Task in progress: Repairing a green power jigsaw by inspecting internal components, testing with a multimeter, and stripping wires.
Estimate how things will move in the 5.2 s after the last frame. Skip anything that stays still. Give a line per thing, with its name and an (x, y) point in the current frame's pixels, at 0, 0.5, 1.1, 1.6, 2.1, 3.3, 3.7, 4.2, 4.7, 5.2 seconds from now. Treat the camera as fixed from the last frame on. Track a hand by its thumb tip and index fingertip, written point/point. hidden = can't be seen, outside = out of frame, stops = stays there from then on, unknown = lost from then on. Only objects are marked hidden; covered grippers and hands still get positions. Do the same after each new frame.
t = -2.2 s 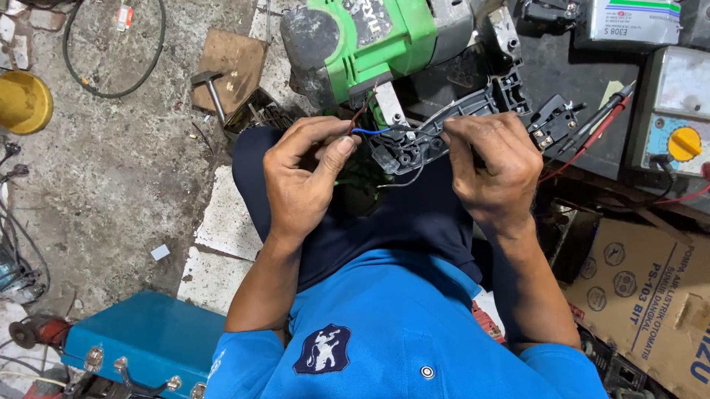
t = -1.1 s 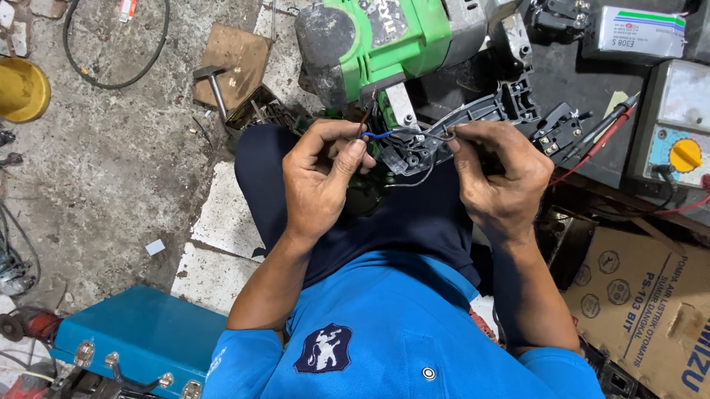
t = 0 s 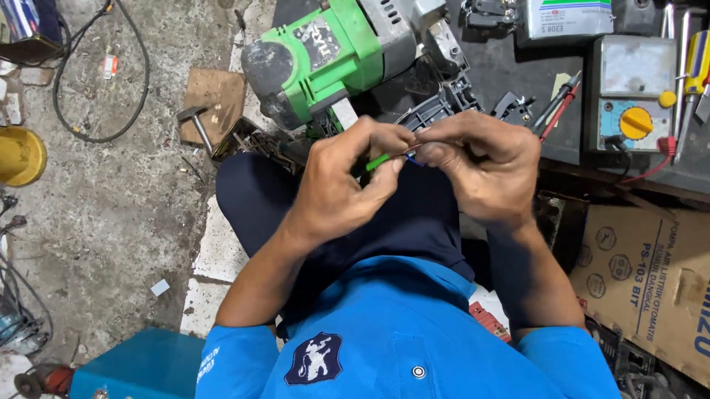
green power cable with exposed wires: (378, 162) (397, 132) (425, 126) (415, 129) (405, 129) (400, 135) stops
left hand: (400, 155)/(410, 142) (400, 142)/(415, 116) (406, 143)/(420, 115) (394, 147)/(410, 127) (368, 147)/(399, 129) (389, 152)/(392, 136) stops
right hand: (422, 141)/(420, 134) (453, 114)/(457, 108) (474, 100)/(467, 94) (463, 104)/(457, 100) (461, 106)/(458, 107) (475, 105)/(458, 99) (467, 111)/(457, 100) (463, 114)/(458, 98) (462, 122)/(459, 100) (456, 124)/(460, 102)

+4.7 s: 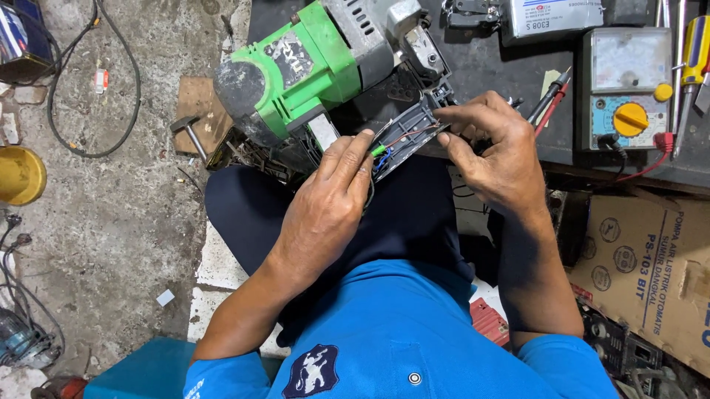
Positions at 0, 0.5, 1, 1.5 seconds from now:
green power cable with exposed wires: (377, 151) (378, 151) (375, 161) (376, 186)
left hand: (365, 169)/(370, 150) (366, 169)/(371, 151) (362, 178)/(360, 150) (364, 192)/(368, 185)
right hand: (442, 135)/(437, 112) (435, 137)/(438, 114) (449, 135)/(457, 140) (412, 184)/(423, 163)

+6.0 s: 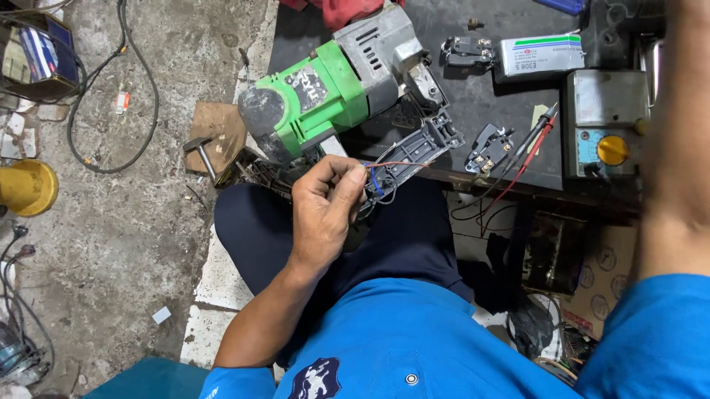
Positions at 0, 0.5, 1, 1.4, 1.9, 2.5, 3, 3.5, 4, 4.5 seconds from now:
green power cable with exposed wires: (365, 168) (373, 180) (366, 191) (358, 200) (337, 187) (332, 176) (346, 175) (355, 178) (358, 179) (360, 175)
large metal scissors with orange grips: hidden (515, 98) (426, 171) (430, 179) (416, 202) (446, 204) (433, 209) stops
left hand: (359, 168)/(366, 175) (368, 180)/(372, 193) (368, 195)/(359, 165) (364, 220)/(377, 210) (372, 223)/(368, 189) (366, 193)/(377, 182) (373, 197)/(388, 195) (383, 197)/(392, 206) (386, 200)/(392, 212) (386, 203)/(387, 214)

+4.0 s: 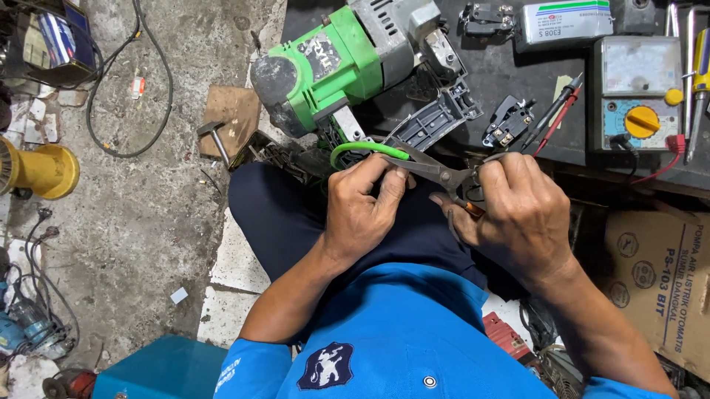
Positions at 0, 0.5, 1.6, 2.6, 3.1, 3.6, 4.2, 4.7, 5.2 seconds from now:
green power cable with exposed wires: (373, 146) (375, 143) (378, 146) (381, 147) (379, 144) (383, 145) (387, 150) stops
large metal scissors with orange grips: (448, 177) (450, 182) (446, 183) (459, 197) (451, 185) (454, 186) stops
right hand: (437, 194)/(495, 193) (454, 195)/(492, 200) (440, 197)/(480, 192) (454, 224)/(483, 221) (440, 209)/(477, 198) (453, 207)/(481, 198) (470, 203)/(487, 208) (453, 202)/(486, 204) (460, 203)/(489, 208)

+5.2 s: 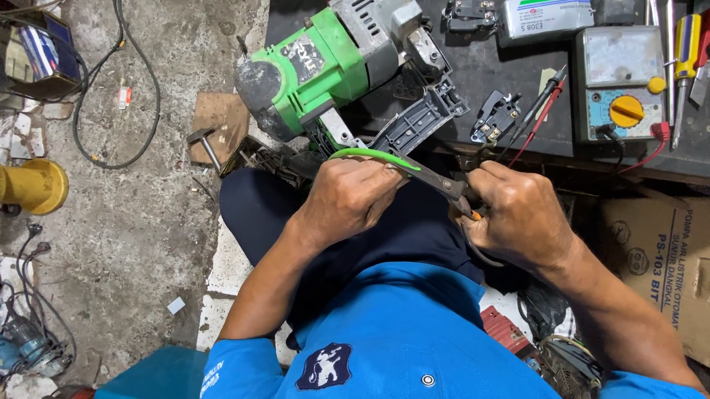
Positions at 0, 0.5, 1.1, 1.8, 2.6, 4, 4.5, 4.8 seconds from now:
green power cable with exposed wires: (375, 153) (374, 151) (378, 158) (380, 154) (377, 148) (364, 143) stops
large metal scissors with orange grips: (449, 186) (451, 184) (454, 197) (451, 183) (478, 163) (488, 57) (484, 38) (484, 41)
left hand: (396, 176)/(399, 180) (398, 176)/(401, 180) (404, 182)/(409, 186) (405, 182)/(406, 183) (415, 169)/(433, 156) (388, 154)/(407, 153) (389, 152)/(410, 153) (392, 148)/(411, 152)
right hand: (451, 200)/(480, 204) (451, 208)/(478, 199) (451, 224)/(476, 224) (449, 201)/(479, 196) (438, 177)/(447, 175) (494, 91)/(515, 58) (495, 67)/(511, 45) (493, 51)/(506, 47)

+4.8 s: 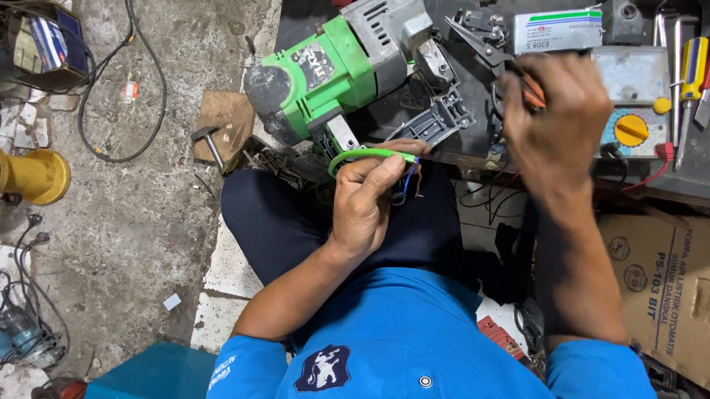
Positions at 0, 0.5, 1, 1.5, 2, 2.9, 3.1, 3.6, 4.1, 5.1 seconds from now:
green power cable with exposed wires: (373, 152) (375, 155) (359, 162) (366, 153) (368, 149) (365, 147) (368, 147) (370, 148) (358, 148) (357, 145)
left hand: (400, 159)/(419, 164) (403, 165)/(418, 141) (405, 171)/(419, 167) (395, 167)/(412, 159) (399, 169)/(414, 164) (412, 179)/(410, 178) (408, 174)/(412, 176) (399, 184)/(414, 165) (401, 173)/(405, 160) (392, 175)/(398, 149)
right hand: (503, 67)/(517, 63) (416, 174)/(414, 166) (432, 170)/(425, 181) (425, 169)/(424, 173) (416, 181)/(412, 167) (403, 180)/(400, 171) (405, 178)/(397, 167) (398, 185)/(399, 173) (403, 172)/(397, 171) (405, 168)/(395, 161)

